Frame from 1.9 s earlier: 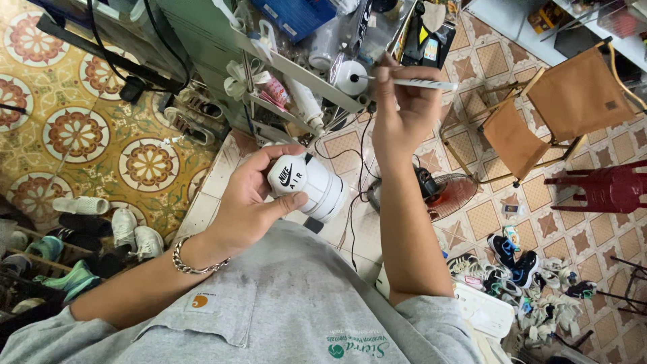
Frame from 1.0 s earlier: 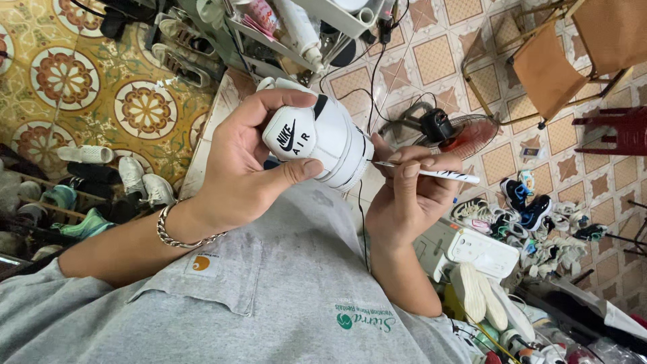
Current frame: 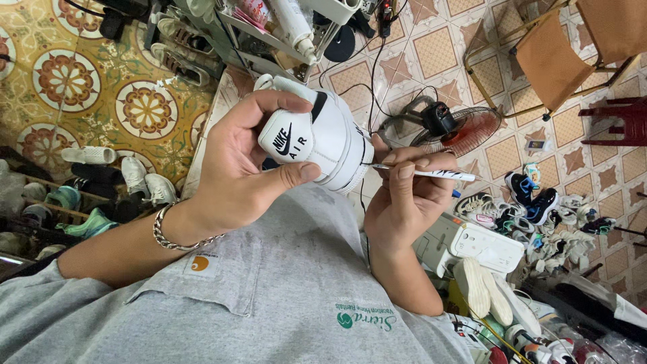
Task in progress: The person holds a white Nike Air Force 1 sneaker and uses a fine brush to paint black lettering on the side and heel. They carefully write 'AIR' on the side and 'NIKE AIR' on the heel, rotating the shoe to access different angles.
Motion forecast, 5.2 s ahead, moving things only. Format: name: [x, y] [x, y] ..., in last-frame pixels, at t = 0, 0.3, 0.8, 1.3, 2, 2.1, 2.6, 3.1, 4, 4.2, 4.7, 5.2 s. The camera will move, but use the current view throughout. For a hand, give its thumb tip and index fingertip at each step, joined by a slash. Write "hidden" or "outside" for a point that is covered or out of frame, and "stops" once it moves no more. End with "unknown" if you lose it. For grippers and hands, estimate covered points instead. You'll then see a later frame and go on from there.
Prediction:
white Nike Air Force 1 sneaker: [318, 136] [318, 136] [315, 137] [314, 137] [314, 135] [314, 135] [315, 133] [315, 134] [316, 135] [316, 135] [297, 134] [284, 136]
fine white-handled paintbrush: [419, 172] [419, 173] [417, 174] [418, 174] [420, 177] [420, 177] [425, 175] [419, 177] [420, 178] [420, 177] [466, 112] outside
left hand: [319, 171]/[304, 108] [320, 171]/[304, 109] [317, 174]/[302, 114] [317, 178]/[301, 123] [313, 183]/[298, 131] [313, 183]/[299, 129] [310, 185]/[296, 133] [309, 187]/[292, 137] [306, 191]/[289, 146] [308, 194]/[290, 149] [291, 175]/[274, 127] [283, 155]/[267, 113]
right hand: [406, 165]/[418, 169] [406, 165]/[417, 171] [404, 168]/[417, 172] [404, 167]/[417, 173] [407, 168]/[420, 176] [406, 169]/[420, 175] [415, 168]/[425, 174] [408, 170]/[418, 177] [409, 171]/[419, 177] [408, 170]/[420, 175] [448, 100]/[459, 105] outside

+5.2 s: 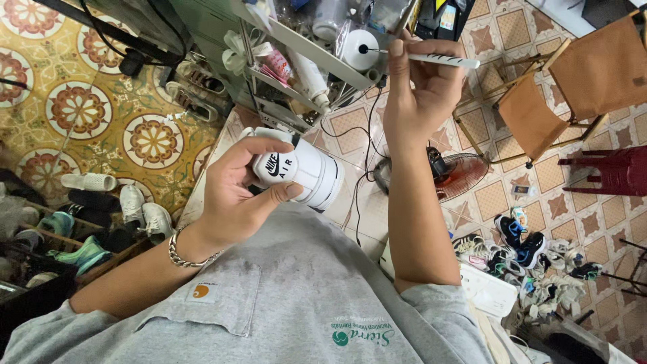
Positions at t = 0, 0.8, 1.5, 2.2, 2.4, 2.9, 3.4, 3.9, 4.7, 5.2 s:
white Nike Air Force 1 sneaker: [301, 172] [305, 163] [322, 173] [323, 176] [322, 177] [320, 175] [319, 174] [320, 174] [320, 174] [305, 165]
fine white-handled paintbrush: [423, 58] [444, 134] [411, 194] stops
left hand: [300, 189]/[287, 151] [305, 171]/[298, 149] [318, 187]/[309, 166] [318, 191]/[307, 173] [317, 192]/[307, 172] [316, 188]/[304, 171] [315, 188]/[304, 170] [316, 187]/[304, 170] [316, 188]/[305, 172] [330, 202]/[327, 192]
right hand: [400, 47]/[416, 51] [427, 118]/[442, 126] [402, 187]/[412, 191] [399, 188]/[410, 193] [397, 191]/[410, 196] [395, 192]/[405, 197] [394, 192]/[407, 195] [395, 192]/[408, 196] [395, 193]/[408, 198] [403, 191]/[410, 198]

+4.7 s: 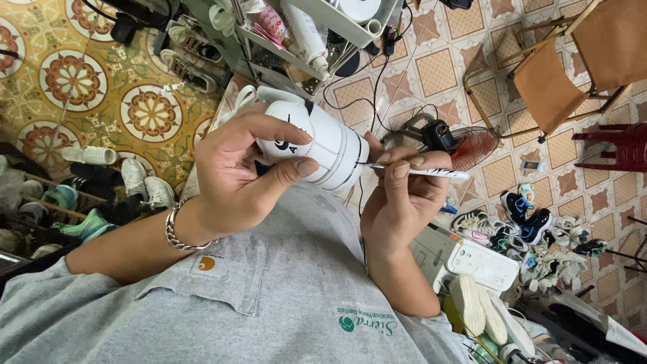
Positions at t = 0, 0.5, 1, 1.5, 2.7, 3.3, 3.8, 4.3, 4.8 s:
white Nike Air Force 1 sneaker: [316, 143] [299, 132] [316, 140] [316, 140] [312, 134] [283, 127] [285, 125] [297, 123] [315, 133]
fine white-handled paintbrush: [413, 170] [414, 170] [411, 170] [411, 170] [411, 167] outside [442, 4] [412, 144] [411, 163]
left hand: [312, 159]/[300, 141] [326, 174]/[324, 162] [315, 154]/[303, 135] [312, 156]/[301, 136] [310, 150]/[299, 128] [281, 135]/[270, 113] [283, 130]/[272, 109] [295, 130]/[281, 109] [310, 142]/[295, 120]
right hand: [399, 165]/[413, 170] [408, 163]/[416, 171] [398, 167]/[411, 168] [398, 166]/[412, 169] [399, 161]/[413, 165] outside outside [398, 138]/[411, 143] [395, 155]/[411, 160]

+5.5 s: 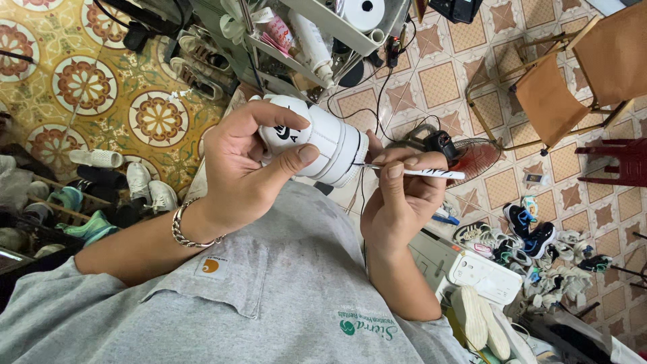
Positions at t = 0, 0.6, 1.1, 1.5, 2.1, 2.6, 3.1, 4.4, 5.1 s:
white Nike Air Force 1 sneaker: [318, 141] [318, 142] [317, 141] [316, 140] [316, 139] [316, 139] [315, 140] [292, 98] [322, 117]
fine white-handled paintbrush: [409, 170] [408, 171] [408, 171] [405, 172] [405, 171] [405, 173] [406, 173] [459, 31] [435, 144]
left hand: [315, 148]/[299, 128] [314, 151]/[299, 129] [313, 149]/[299, 127] [311, 147]/[297, 126] [311, 146]/[299, 126] [311, 147]/[298, 126] [312, 147]/[297, 126] [291, 112]/[289, 109] [320, 117]/[314, 114]
right hand: [395, 164]/[409, 168] [393, 164]/[408, 168] [393, 164]/[408, 170] [387, 164]/[405, 170] [387, 164]/[403, 170] [387, 167]/[404, 170] [388, 166]/[406, 171] [426, 12]/[443, 17] [423, 135]/[435, 141]

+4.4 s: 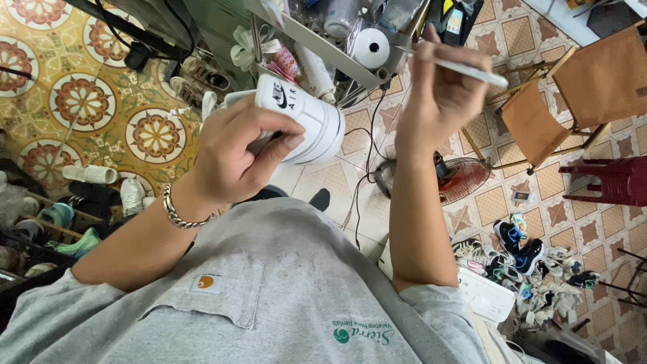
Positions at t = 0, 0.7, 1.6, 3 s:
white Nike Air Force 1 sneaker: [298, 121] [328, 140] [327, 146] [325, 147]
fine white-handled paintbrush: [451, 65] [431, 165] [423, 169] [424, 169]
left hand: [297, 135]/[296, 132] [326, 141]/[321, 138] [323, 147]/[318, 146] [320, 155]/[314, 152]
right hand: [421, 48]/[437, 53] [420, 157]/[432, 163] [411, 161]/[427, 166] [414, 162]/[427, 166]

